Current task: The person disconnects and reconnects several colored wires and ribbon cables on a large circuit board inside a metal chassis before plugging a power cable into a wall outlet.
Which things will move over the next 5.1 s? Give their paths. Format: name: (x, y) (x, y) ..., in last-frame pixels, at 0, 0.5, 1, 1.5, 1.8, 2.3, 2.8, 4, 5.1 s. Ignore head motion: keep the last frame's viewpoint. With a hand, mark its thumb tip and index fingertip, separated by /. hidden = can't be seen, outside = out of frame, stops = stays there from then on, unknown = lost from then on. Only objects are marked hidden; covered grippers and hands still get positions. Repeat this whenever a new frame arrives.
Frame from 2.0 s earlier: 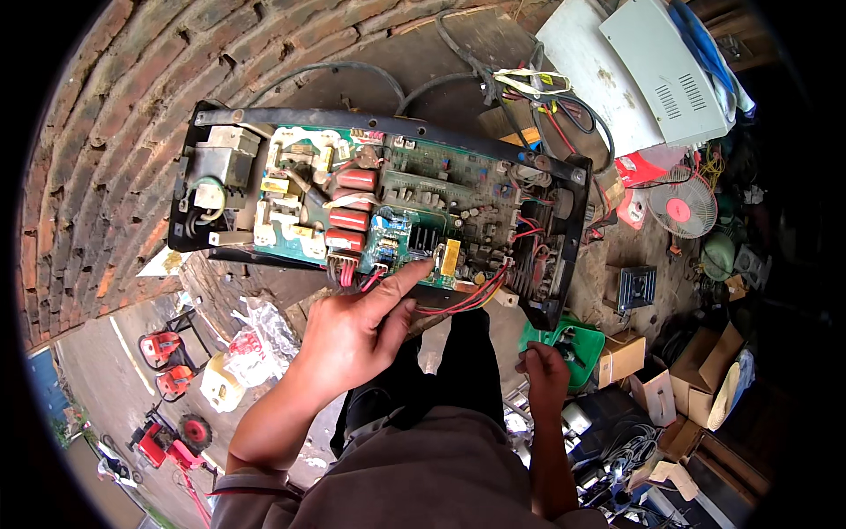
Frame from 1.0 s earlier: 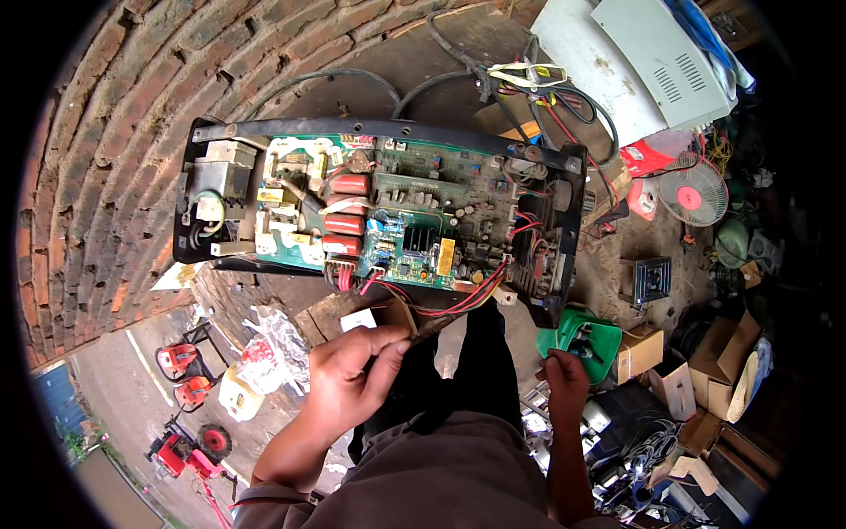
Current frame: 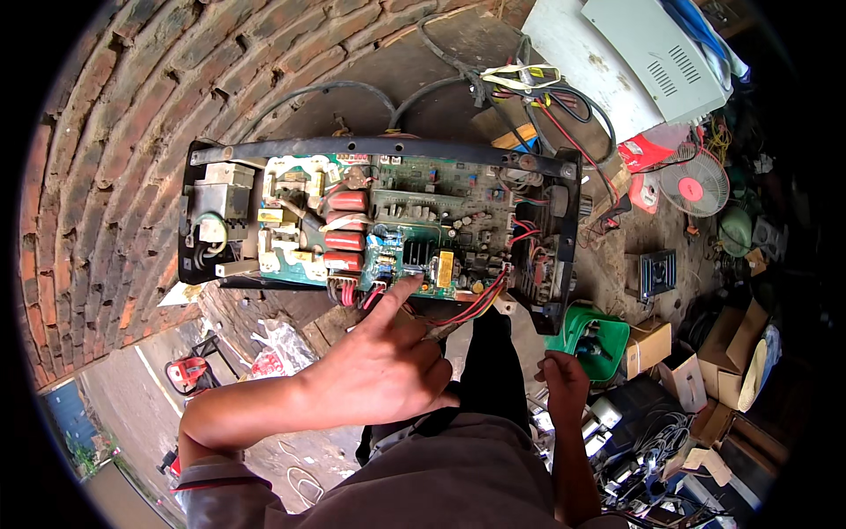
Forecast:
left hand: (441, 399)/(414, 370) (428, 378)/(407, 357) (442, 377)/(418, 356) (440, 373)/(419, 352) (433, 359)/(423, 350) (459, 396)/(443, 389) (432, 399)/(418, 380) (350, 273)/(354, 239) (347, 277)/(344, 279)

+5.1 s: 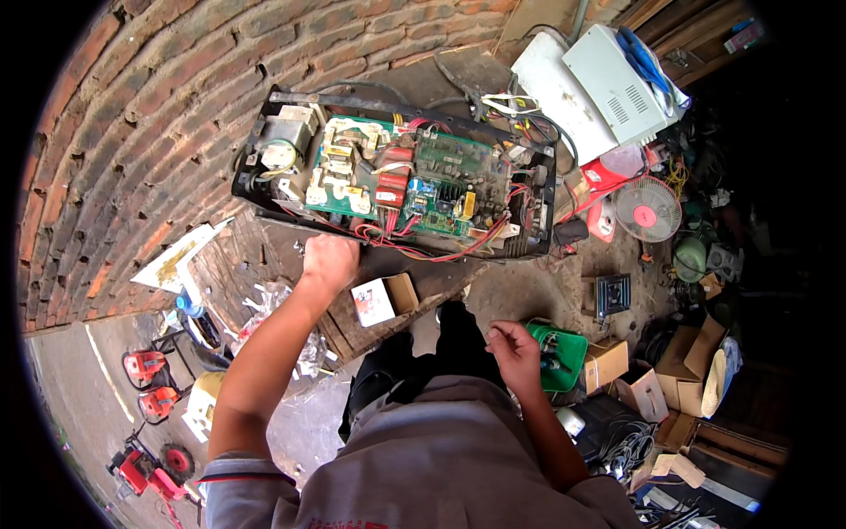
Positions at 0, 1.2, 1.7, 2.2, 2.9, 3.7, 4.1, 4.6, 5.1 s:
left hand: (347, 253)/(342, 257) (352, 440)/(349, 466) (369, 436)/(394, 462) (389, 417)/(409, 444) (387, 414)/(407, 438) (385, 416)/(409, 435) (384, 417)/(409, 435) (384, 421)/(410, 440) (391, 416)/(418, 434)
right hand: (491, 333)/(490, 324) (572, 396)/(557, 419) (572, 423)/(560, 461) (569, 420)/(555, 458) (568, 419)/(551, 455) (565, 419)/(545, 452) (564, 419)/(543, 450) (566, 413)/(545, 444) (572, 405)/(550, 436)

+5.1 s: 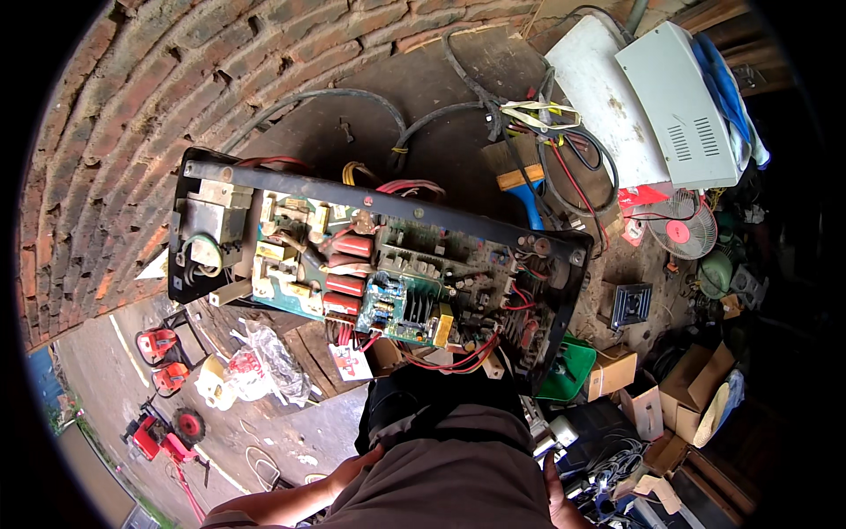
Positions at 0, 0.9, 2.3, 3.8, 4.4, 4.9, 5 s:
right hand: (556, 449)/(526, 476) (562, 442)/(529, 469) (559, 450)/(522, 471) (551, 452)/(509, 469) (552, 456)/(508, 470) stops

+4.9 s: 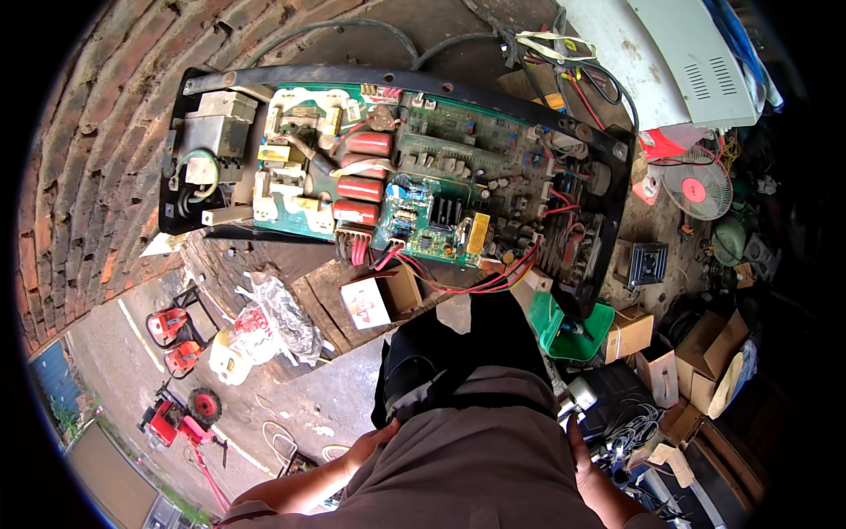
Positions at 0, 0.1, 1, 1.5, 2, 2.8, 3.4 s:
left hand: (391, 418)/(414, 432) (390, 418)/(414, 432) (383, 417)/(407, 432) (384, 415)/(408, 429) (355, 409)/(373, 435) (413, 384)/(424, 369) (453, 386)/(449, 378)
right hand: (571, 417)/(526, 430) (570, 418)/(526, 430) (566, 416)/(526, 435) (565, 416)/(526, 436) (563, 418)/(532, 441) (567, 403)/(534, 426) (601, 360)/(577, 377)

